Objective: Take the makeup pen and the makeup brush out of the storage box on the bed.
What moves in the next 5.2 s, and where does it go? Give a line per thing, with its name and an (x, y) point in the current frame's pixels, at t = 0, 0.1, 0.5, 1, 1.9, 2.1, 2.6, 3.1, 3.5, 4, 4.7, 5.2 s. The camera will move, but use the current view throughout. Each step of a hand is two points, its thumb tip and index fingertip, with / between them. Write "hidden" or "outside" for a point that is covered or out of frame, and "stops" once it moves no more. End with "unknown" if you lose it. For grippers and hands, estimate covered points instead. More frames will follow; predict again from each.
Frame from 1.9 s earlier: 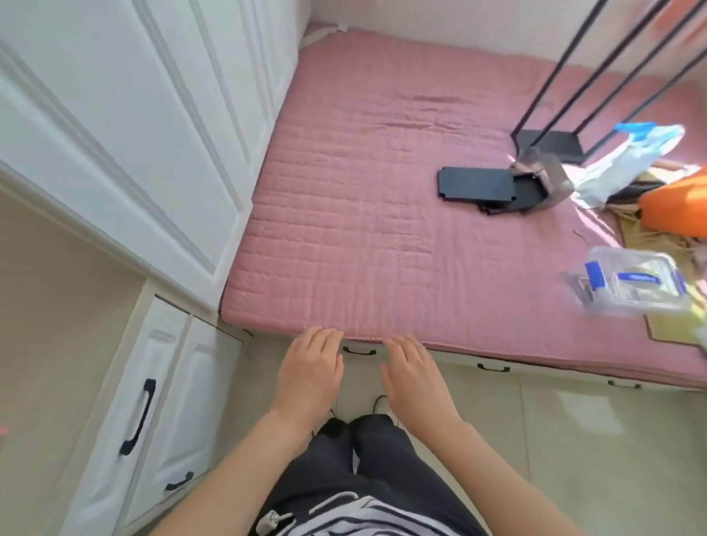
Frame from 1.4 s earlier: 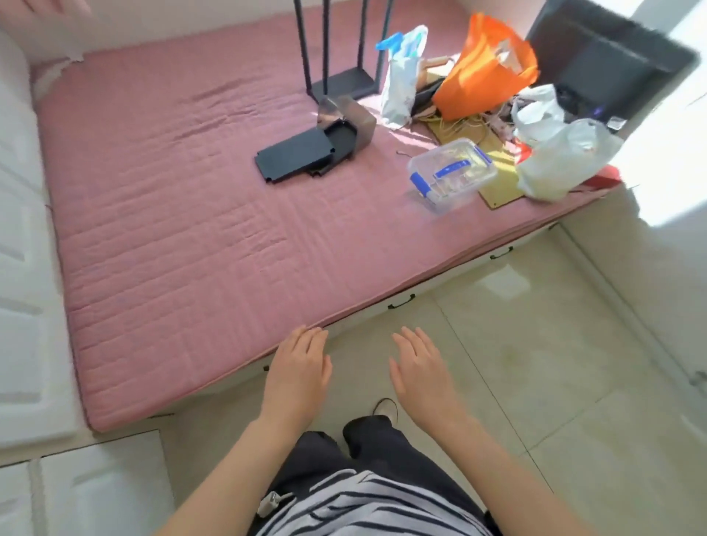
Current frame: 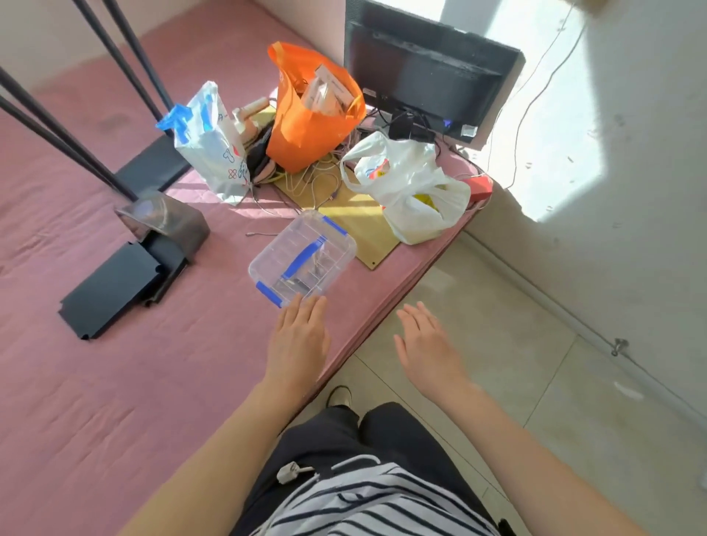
clear plastic lid with blue handle: (303, 259) (303, 259) (303, 259) (303, 259) (303, 259) (303, 259) (303, 259) (303, 259) (303, 259) (305, 259) (273, 224) (252, 214)
left hand: (318, 338)/(316, 303) (316, 328)/(314, 294) (324, 294)/(312, 271) (320, 279)/(300, 265) (269, 285)/(265, 287) (266, 288)/(269, 291) (260, 298)/(263, 303) (267, 306)/(274, 301) (285, 273)/(275, 265) (304, 268)/(295, 261) (268, 227)/(263, 224) (246, 220)/(241, 216)
right hand: (396, 333)/(399, 305) (388, 317)/(391, 291) (376, 262)/(369, 244) (362, 219)/(353, 212) (328, 225)/(326, 218) (330, 224)/(325, 218) (331, 224)/(325, 219) (340, 222)/(336, 229) (328, 236)/(316, 226) (316, 257)/(305, 247) (285, 220)/(277, 213) (260, 208)/(254, 203)

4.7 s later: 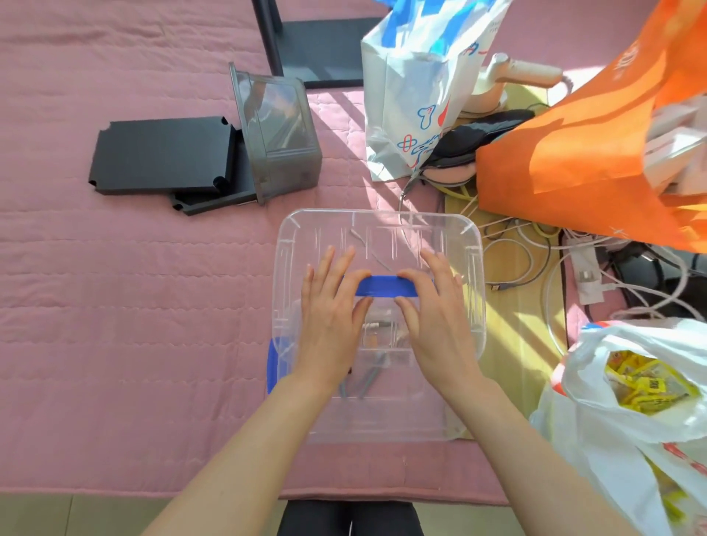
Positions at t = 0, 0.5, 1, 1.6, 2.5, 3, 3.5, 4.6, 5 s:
clear plastic lid with blue handle: (381, 286) (376, 226) (369, 253) stops
left hand: (366, 292)/(368, 276) (358, 231)/(357, 218) (345, 254)/(353, 246) (344, 252)/(355, 243) (335, 380)/(343, 365) (367, 357)/(369, 349) (363, 349)/(368, 344) (357, 369)/(346, 358) (352, 353)/(343, 358)
right hand: (403, 298)/(402, 276) (391, 232)/(392, 216) (383, 252)/(378, 243) (391, 252)/(384, 237) (392, 383)/(393, 360) (404, 350)/(416, 324) (402, 369)/(411, 342) (381, 344)/(385, 361) (373, 325)/(377, 340)

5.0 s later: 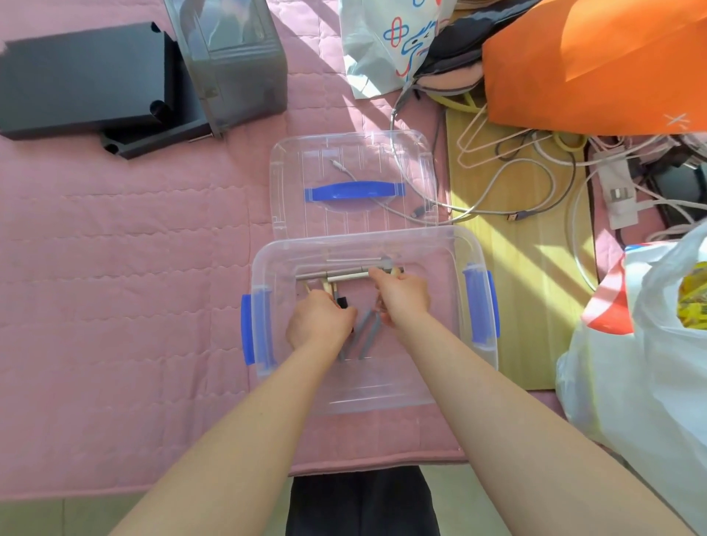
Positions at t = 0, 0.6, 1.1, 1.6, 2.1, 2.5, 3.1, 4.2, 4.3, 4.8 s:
slim gray makeup pencil: (340, 273) (340, 273) (348, 271) (352, 283) (362, 289) (353, 336) outside hidden hidden hidden
white makeup pen with gray cap: (362, 275) (366, 280) (385, 291) (392, 310) (408, 307) (438, 350) outside hidden hidden hidden
black lipstick tube: (344, 306) (344, 307) (344, 277) (348, 284) (353, 292) (326, 342) outside hidden hidden hidden
clear square case of orange eyeshadow: hidden hidden hidden hidden hidden (321, 396) outside hidden hidden hidden
clear square case of pink-brown eyeshadow: hidden hidden (377, 314) (389, 332) (410, 337) (431, 396) outside hidden hidden hidden
left hand: (348, 308)/(338, 315) (349, 310)/(334, 309) (330, 285)/(330, 282) (333, 292)/(344, 275) (357, 291)/(353, 301) (351, 324)/(385, 351) outside unknown
right hand: (371, 272)/(376, 290) (371, 277)/(374, 279) (379, 287)/(378, 291) (385, 308)/(384, 316) (394, 297)/(386, 318) (402, 360)/(394, 367) outside unknown

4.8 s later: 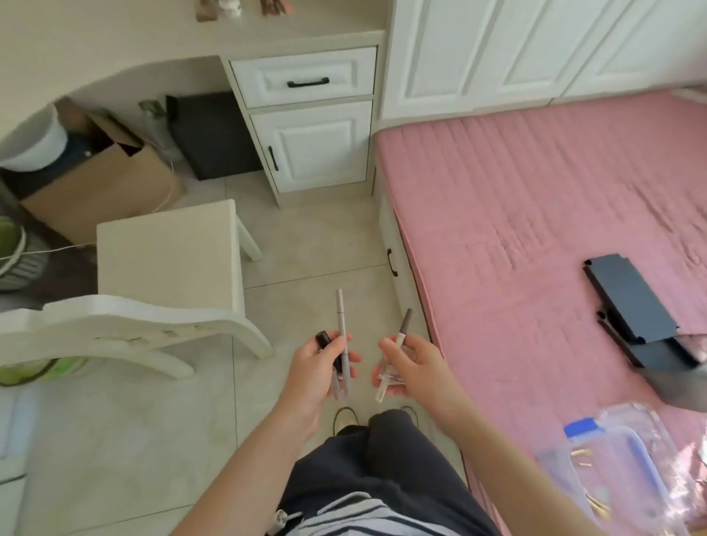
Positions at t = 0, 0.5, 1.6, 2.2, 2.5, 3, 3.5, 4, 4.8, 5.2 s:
slim gray makeup pencil: (344, 341) (323, 228) (280, 44) (290, 17) (300, 15) (296, 7) (292, 8) (285, 8) stops
white makeup pen with gray cap: (394, 354) (360, 232) (320, 48) (323, 15) (328, 11) (317, 5) (299, 11) stops
black lipstick tube: (329, 349) (311, 236) (271, 46) (281, 17) (291, 14) (291, 4) (289, 4) (290, 8) stops
clear square case of orange eyeshadow: (336, 384) (322, 252) (273, 49) (290, 25) (297, 16) hidden hidden hidden outside outside
clear square case of pink-brown eyeshadow: (391, 376) (358, 232) (311, 34) outside outside outside outside outside outside outside
left hand: (340, 337)/(351, 337) (319, 212)/(329, 214) (277, 16)/(283, 24) outside/(291, 2) outside/(302, 2) outside outside outside outside outside
right hand: (383, 340)/(378, 344) (345, 210)/(344, 213) (304, 22)/(305, 25) outside outside outside outside outside outside outside

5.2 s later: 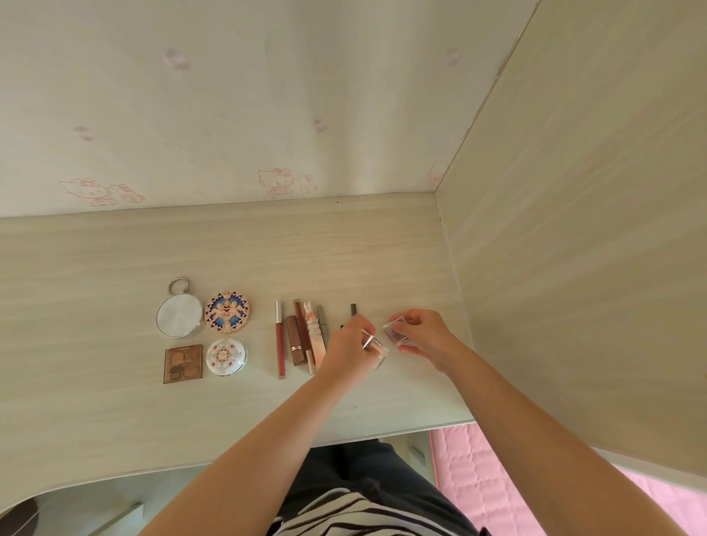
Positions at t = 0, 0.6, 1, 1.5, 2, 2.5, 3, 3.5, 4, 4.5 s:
clear square case of pink-brown eyeshadow: (397, 330) (398, 322) (388, 319) (368, 321) (367, 323) (367, 323) (367, 323) hidden hidden hidden
left hand: (371, 348)/(375, 333) (379, 341)/(388, 329) (365, 380)/(378, 366) (353, 376)/(368, 360) (343, 378)/(353, 356) (344, 451)/(366, 418) outside outside outside outside
right hand: (393, 326)/(389, 322) (406, 325)/(397, 316) (398, 322)/(393, 307) (379, 317)/(378, 305) (411, 374)/(412, 354) (396, 492)/(423, 464) outside outside outside outside

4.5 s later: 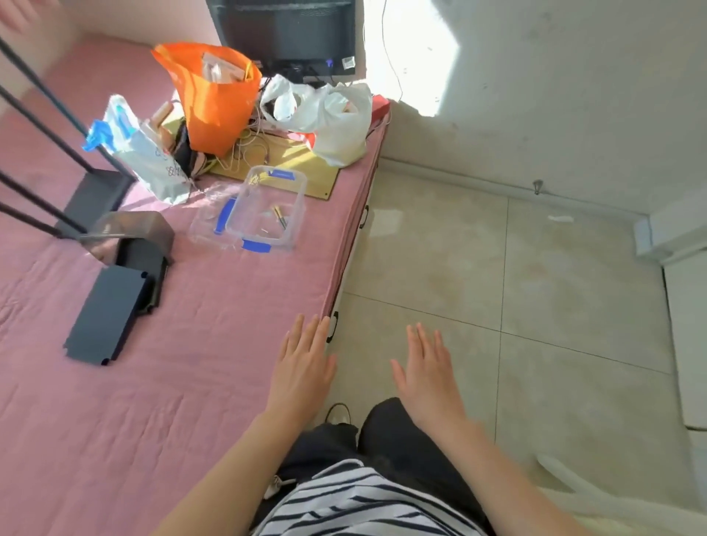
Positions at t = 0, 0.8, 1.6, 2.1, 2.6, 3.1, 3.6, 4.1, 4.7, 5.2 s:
left hand: (330, 352)/(323, 316) (419, 223)/(407, 195) (317, 181)/(295, 167) (280, 188)/(260, 189) (273, 209)/(265, 213) (270, 242)/(265, 248) (262, 242)/(264, 247) (263, 234)/(263, 245) (269, 233)/(271, 239) (276, 231)/(276, 237)
right hand: (396, 354)/(415, 321) (457, 209)/(461, 185) (347, 145)/(341, 128) (293, 156)/(282, 143) (281, 194)/(275, 193) (278, 215)/(278, 215) (278, 213)/(285, 213) (277, 215)/(285, 217) (278, 213)/(281, 213) (279, 211)/(279, 216)

